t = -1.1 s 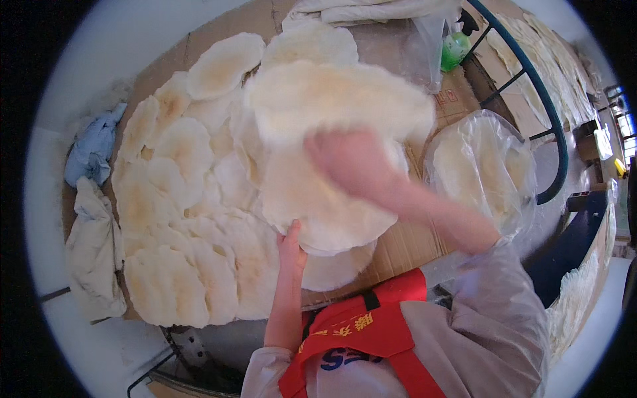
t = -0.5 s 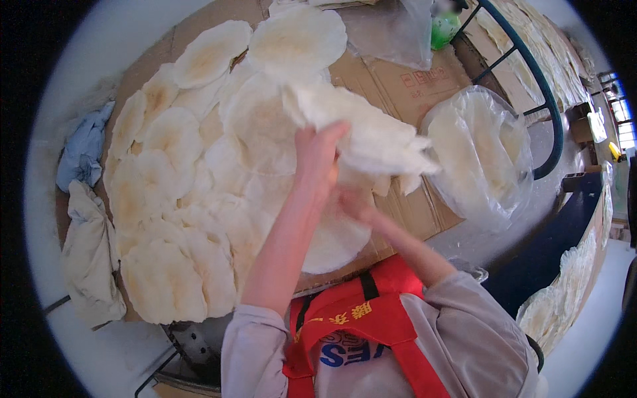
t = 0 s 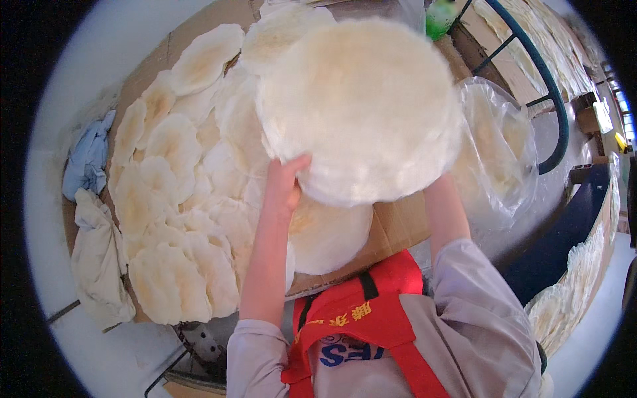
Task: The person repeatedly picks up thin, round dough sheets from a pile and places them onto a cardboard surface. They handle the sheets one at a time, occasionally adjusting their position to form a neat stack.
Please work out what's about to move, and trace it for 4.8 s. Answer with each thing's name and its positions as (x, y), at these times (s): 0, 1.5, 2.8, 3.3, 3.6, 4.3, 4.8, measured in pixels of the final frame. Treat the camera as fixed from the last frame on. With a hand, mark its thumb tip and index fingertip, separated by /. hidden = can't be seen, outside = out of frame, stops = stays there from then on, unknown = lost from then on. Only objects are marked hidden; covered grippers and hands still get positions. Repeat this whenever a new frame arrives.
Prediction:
stack of round dough sheets: (358, 119) (194, 259) stops
thin round dough sheet: (358, 104) (176, 263) (176, 263) hidden hidden hidden hidden
thin round dough sheet: (326, 229) (313, 212) (147, 168) (192, 229) (192, 229) hidden hidden
thin round dough sheet: (284, 36) (284, 36) (284, 36) (284, 36) (287, 40) (142, 205) (175, 228)
left hand: (309, 157)/(301, 138) (177, 301)/(172, 299) (259, 269)/(257, 259) (257, 261)/(256, 252) (229, 245)/(208, 232) (250, 241)/(226, 232) (250, 248)/(226, 238)
right hand: (424, 115)/(410, 116) (318, 175)/(321, 165) (103, 224)/(103, 212) (255, 99)/(262, 83) (282, 69)/(283, 60) (171, 240)/(167, 238) (207, 88)/(200, 75)

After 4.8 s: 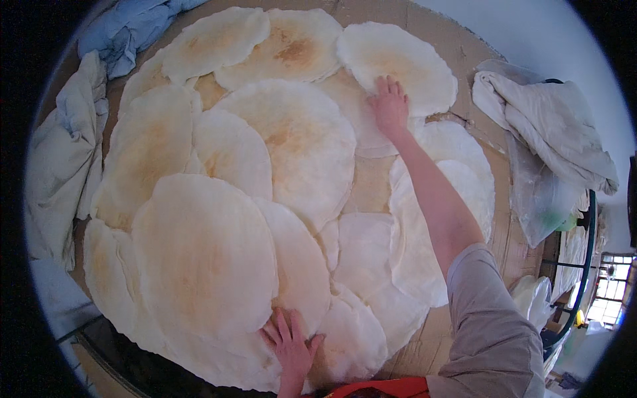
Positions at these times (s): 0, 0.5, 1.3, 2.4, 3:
thin round dough sheet: (396, 68) (432, 38) (387, 316) (393, 323) (375, 328)
left hand: (322, 338)/(290, 313) (322, 336)/(293, 313) (346, 347)/(338, 330) (338, 352)/(332, 332) (331, 343)/(327, 329)
right hand: (372, 98)/(381, 77) (449, 46)/(452, 42) (384, 344)/(380, 332) (389, 334)/(377, 321) (353, 346)/(351, 334)

